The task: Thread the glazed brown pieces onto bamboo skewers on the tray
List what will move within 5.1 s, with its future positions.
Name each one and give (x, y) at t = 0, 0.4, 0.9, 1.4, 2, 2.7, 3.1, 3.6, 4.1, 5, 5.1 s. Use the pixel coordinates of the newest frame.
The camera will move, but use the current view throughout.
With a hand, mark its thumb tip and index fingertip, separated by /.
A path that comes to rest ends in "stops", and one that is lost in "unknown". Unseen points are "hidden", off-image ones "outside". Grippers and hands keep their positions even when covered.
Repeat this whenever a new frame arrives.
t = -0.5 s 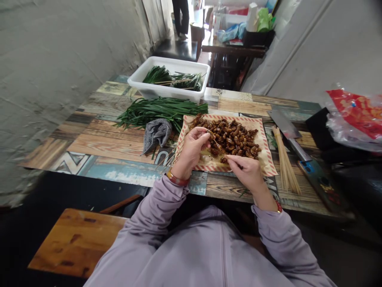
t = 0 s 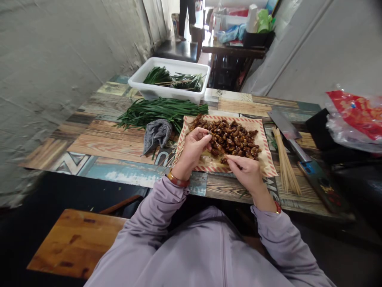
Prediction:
bamboo skewer with glazed brown pieces: (218, 148) (217, 148) (216, 147) (214, 146) (213, 146) (211, 145) (211, 144) (216, 142) stops
left hand: (213, 136)/(208, 135) (213, 136)/(208, 135) (211, 135)/(206, 135) (209, 132)/(209, 129) (209, 133)/(211, 131) (208, 133)/(209, 131) (209, 133)/(210, 133) (206, 129)/(209, 128) (216, 138)/(219, 136) (214, 137)/(216, 137) (214, 137)/(216, 137)
right hand: (230, 161)/(223, 158) (227, 159)/(221, 156) (225, 158)/(219, 155) (223, 157)/(217, 155) (222, 158)/(217, 155) (219, 156)/(214, 153) (218, 153)/(213, 152) (221, 154)/(217, 153) stops

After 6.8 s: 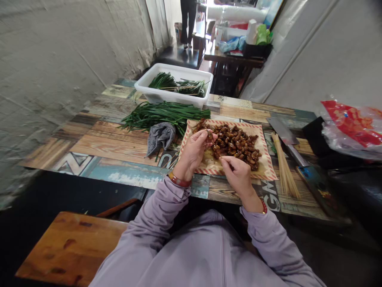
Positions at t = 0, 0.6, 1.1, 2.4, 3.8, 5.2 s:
bamboo skewer with glazed brown pieces: (215, 149) (216, 149) (236, 155) (234, 152) (223, 155) (220, 154)
left hand: (209, 132)/(212, 132) (211, 133)/(215, 133) (218, 143)/(220, 142) (222, 147)/(222, 146) (215, 138)/(214, 136) (210, 134)/(207, 136)
right hand: (223, 161)/(218, 161) (223, 160)/(219, 157) (249, 162)/(246, 159) (249, 160)/(245, 157) (233, 166)/(229, 164) (234, 172)/(228, 169)

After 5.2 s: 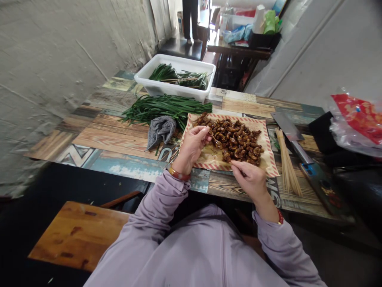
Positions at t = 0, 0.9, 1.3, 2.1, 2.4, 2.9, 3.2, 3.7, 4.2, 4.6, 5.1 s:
right hand: (234, 167)/(229, 164) (234, 167)/(228, 163) (234, 166)/(228, 162) (231, 164)/(226, 160) (230, 163)/(224, 158) (228, 161)/(224, 158) (228, 162)/(224, 158) (228, 162)/(223, 159) (226, 160)/(221, 159) (226, 159)/(220, 158) (224, 158)/(219, 157)

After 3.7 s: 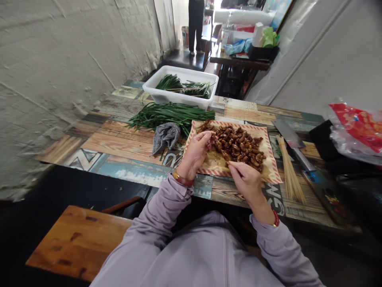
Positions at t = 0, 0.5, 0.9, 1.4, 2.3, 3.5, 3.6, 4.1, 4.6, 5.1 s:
left hand: (213, 133)/(214, 134) (213, 133)/(213, 134) (212, 133)/(212, 133) (213, 133)/(212, 133) (209, 132)/(214, 131) (215, 133)/(220, 133) (216, 134)/(221, 134) (218, 135)/(220, 138) (219, 137)/(221, 139) (211, 130)/(215, 131)

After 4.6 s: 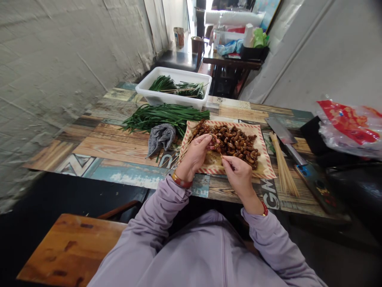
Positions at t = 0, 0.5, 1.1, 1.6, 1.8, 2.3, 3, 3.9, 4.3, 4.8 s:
left hand: (214, 136)/(215, 139) (206, 130)/(210, 131) (203, 130)/(207, 132) (203, 131)/(207, 132) (201, 129)/(208, 130) (215, 138)/(216, 137) (215, 137)/(212, 137) (219, 145)/(213, 134) (216, 140)/(209, 132) (216, 140)/(209, 132)

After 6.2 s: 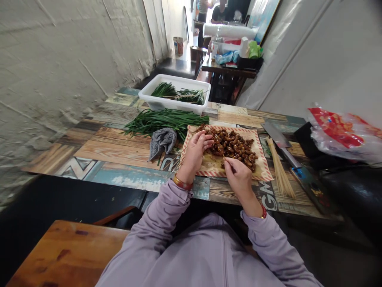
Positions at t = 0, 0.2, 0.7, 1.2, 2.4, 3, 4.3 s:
bamboo skewer with glazed brown pieces: (220, 148) (222, 143) (201, 138) (198, 139) hidden hidden hidden
left hand: (206, 134)/(206, 133) (205, 136)/(212, 137) (205, 170)/(231, 178) (200, 182)/(233, 190) (222, 153)/(225, 150) (228, 140)/(226, 136) (233, 152)/(235, 151)
right hand: (227, 163)/(222, 160) (231, 160)/(227, 157) (206, 144)/(209, 147) (199, 155)/(197, 153) (267, 172)/(261, 168) (276, 172)/(278, 171) (280, 172)/(277, 174)

